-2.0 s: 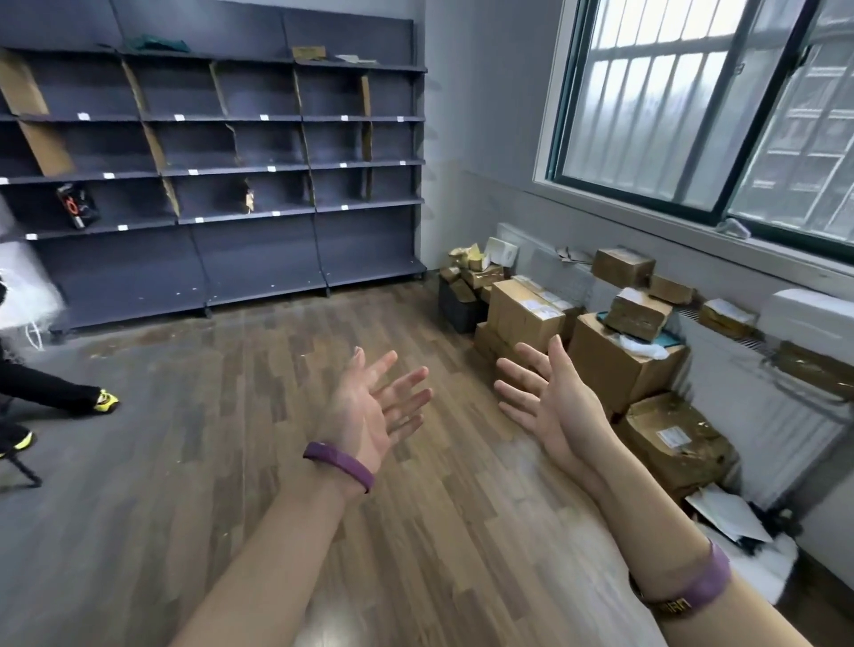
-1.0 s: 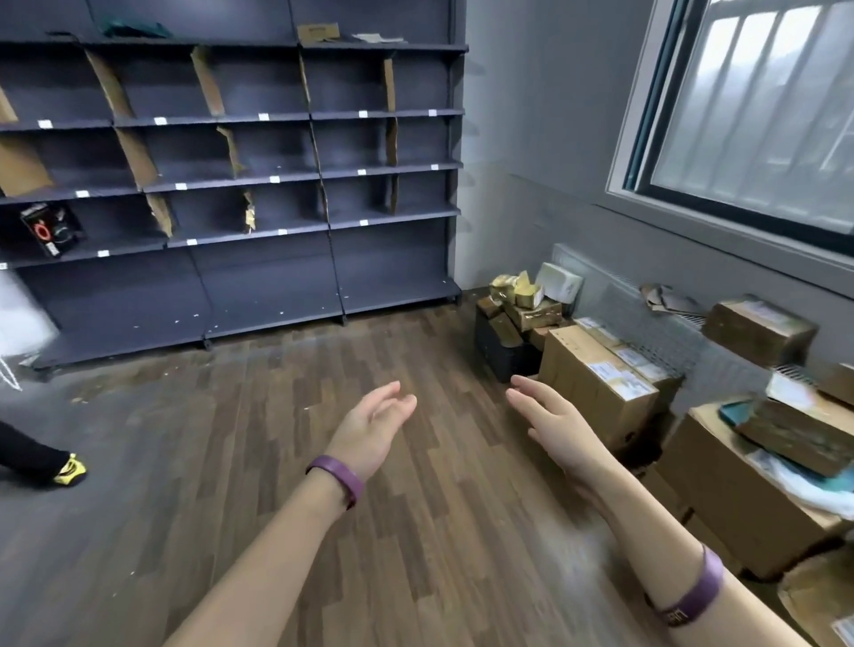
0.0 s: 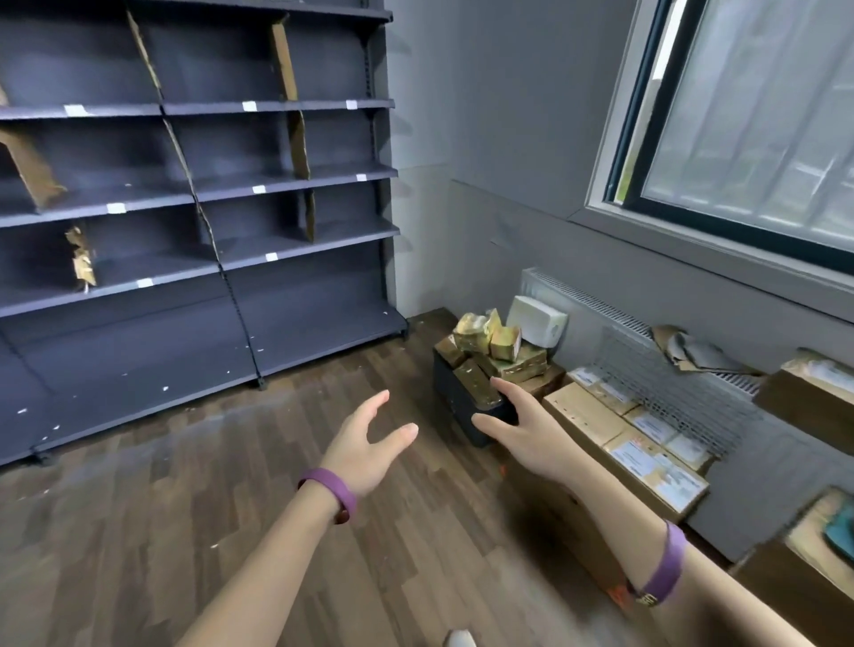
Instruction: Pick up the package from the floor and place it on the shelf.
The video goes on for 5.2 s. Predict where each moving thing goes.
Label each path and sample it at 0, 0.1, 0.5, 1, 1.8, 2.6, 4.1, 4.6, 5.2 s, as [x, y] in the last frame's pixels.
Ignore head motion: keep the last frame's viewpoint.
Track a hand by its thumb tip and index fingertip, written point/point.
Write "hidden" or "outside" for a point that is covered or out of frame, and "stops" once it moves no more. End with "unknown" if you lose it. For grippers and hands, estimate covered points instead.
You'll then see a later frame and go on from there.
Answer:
yellowish tape-wrapped package: [474, 331] [474, 331] [474, 331] [474, 331] [474, 328] [473, 381] [437, 149] [407, 156] [304, 179]
left hand: [411, 420]/[391, 384] [408, 379]/[388, 350] [395, 277]/[377, 261] [406, 237]/[397, 226] [466, 257]/[461, 255] [474, 310]/[464, 312] [432, 128]/[427, 112] [410, 134]/[401, 118] [310, 151]/[297, 137]
right hand: [472, 413]/[490, 371] [463, 375]/[479, 342] [436, 285]/[448, 265] [436, 252]/[449, 239] [479, 269]/[493, 267] [483, 312]/[495, 316] [462, 136]/[461, 111] [436, 138]/[435, 115] [338, 152]/[332, 132]

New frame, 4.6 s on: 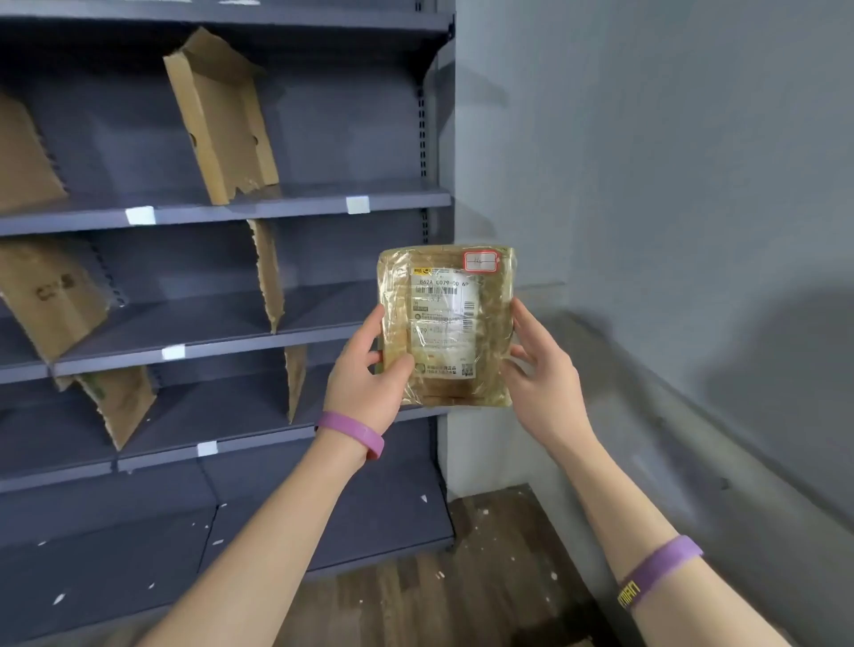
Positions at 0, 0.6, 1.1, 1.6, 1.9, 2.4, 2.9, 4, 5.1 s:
yellowish tape-wrapped package: [446, 326] [122, 361] [29, 333] [57, 307] [87, 362] [103, 415] [160, 441] [187, 402] [184, 398]
left hand: [405, 352]/[385, 296] [84, 392]/[62, 345] [4, 356]/outside [39, 328]/[24, 299] [66, 386]/[52, 356] [77, 451]/[65, 415] [138, 459]/[140, 438] [167, 412]/[170, 397] [172, 453]/[184, 426]
right hand: [502, 358]/[506, 291] [202, 373]/[191, 319] [105, 349]/[82, 301] [113, 318]/[103, 285] [131, 370]/[133, 342] [141, 428]/[141, 399] [182, 441]/[192, 422] [211, 395]/[216, 386] [220, 444]/[214, 420]

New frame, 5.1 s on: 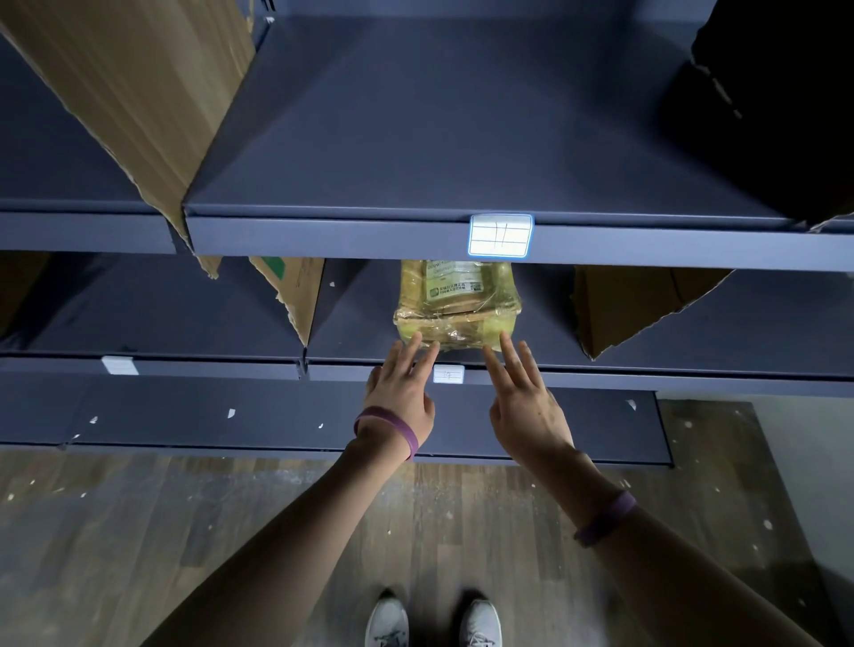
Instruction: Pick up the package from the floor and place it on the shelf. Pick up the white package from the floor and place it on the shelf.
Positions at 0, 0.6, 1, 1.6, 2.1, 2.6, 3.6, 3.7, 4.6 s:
left hand: [421, 388]/[433, 337] [522, 511]/[539, 439] outside outside outside outside outside outside unknown
right hand: [504, 394]/[489, 340] [625, 560]/[650, 476] outside unknown

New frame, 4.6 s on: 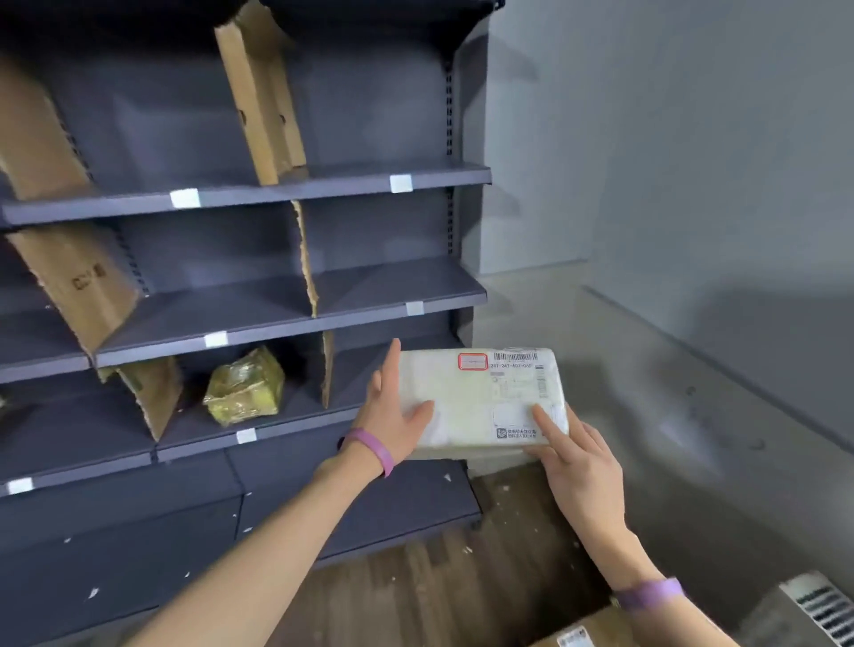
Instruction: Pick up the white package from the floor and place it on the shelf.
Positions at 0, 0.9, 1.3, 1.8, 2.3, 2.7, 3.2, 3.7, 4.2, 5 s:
white foam box: [478, 400] [362, 337] [386, 271] [378, 137] [380, 103] [395, 116] [391, 128] stops
left hand: [425, 398]/[394, 340] [314, 357]/[268, 296] [349, 281]/[312, 228] [351, 181]/[312, 108] [354, 127]/[323, 68] [370, 118]/[346, 76] [360, 122]/[339, 77] [368, 203]/[367, 163] [369, 201]/[364, 164] [441, 265]/[443, 229]
right hand: [533, 450]/[531, 409] [425, 380]/[427, 331] [449, 314]/[453, 273] [439, 177]/[439, 138] [431, 131]/[434, 97] [439, 123]/[443, 98] [422, 136]/[428, 92] [423, 190]/[422, 162] [411, 197]/[414, 165] [467, 259]/[477, 230]

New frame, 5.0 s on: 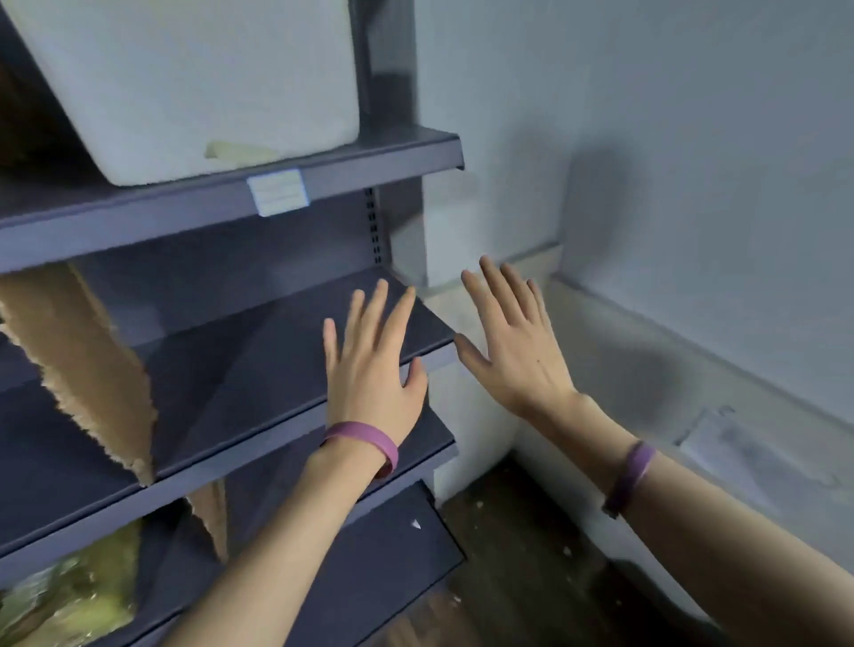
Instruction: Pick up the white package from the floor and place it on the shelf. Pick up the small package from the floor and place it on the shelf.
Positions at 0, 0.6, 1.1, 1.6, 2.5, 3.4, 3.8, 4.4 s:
small taped cardboard box: hidden outside outside outside outside [748, 619] [486, 602] outside
left hand: [413, 357]/[407, 288] [760, 646]/[759, 560] outside outside outside outside outside outside
right hand: [460, 335]/[470, 275] outside outside outside outside [842, 642]/outside [566, 614]/[584, 524] outside/[153, 641]

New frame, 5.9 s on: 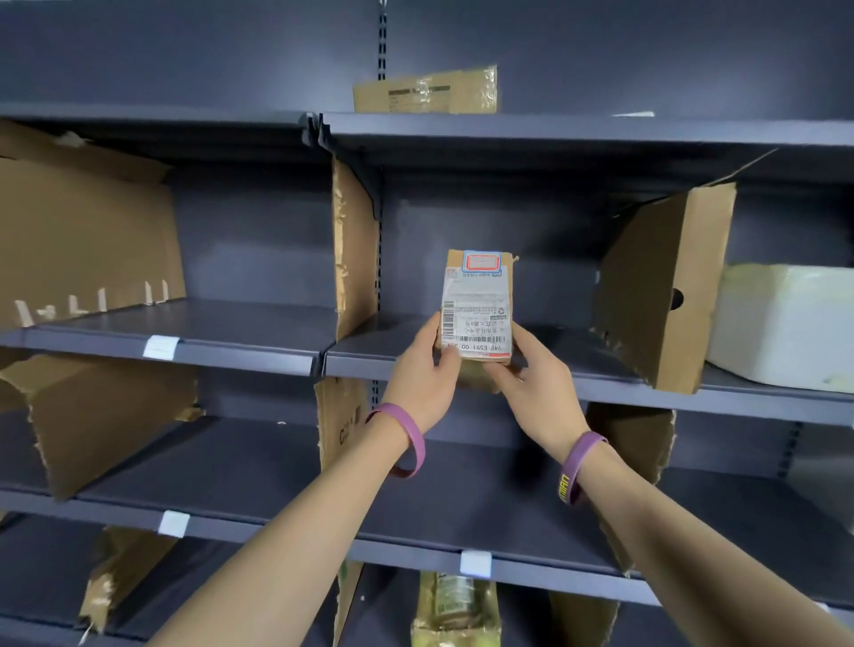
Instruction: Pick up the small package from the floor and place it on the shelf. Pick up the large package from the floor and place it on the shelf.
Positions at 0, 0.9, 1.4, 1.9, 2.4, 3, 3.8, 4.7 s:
left hand: [451, 342]/[464, 308] [455, 393]/[461, 342] [461, 386]/[466, 339] [530, 473]/[538, 423] outside unknown
right hand: [483, 360]/[483, 318] [510, 406]/[500, 359] [494, 393]/[489, 350] [570, 490]/[571, 440] outside unknown

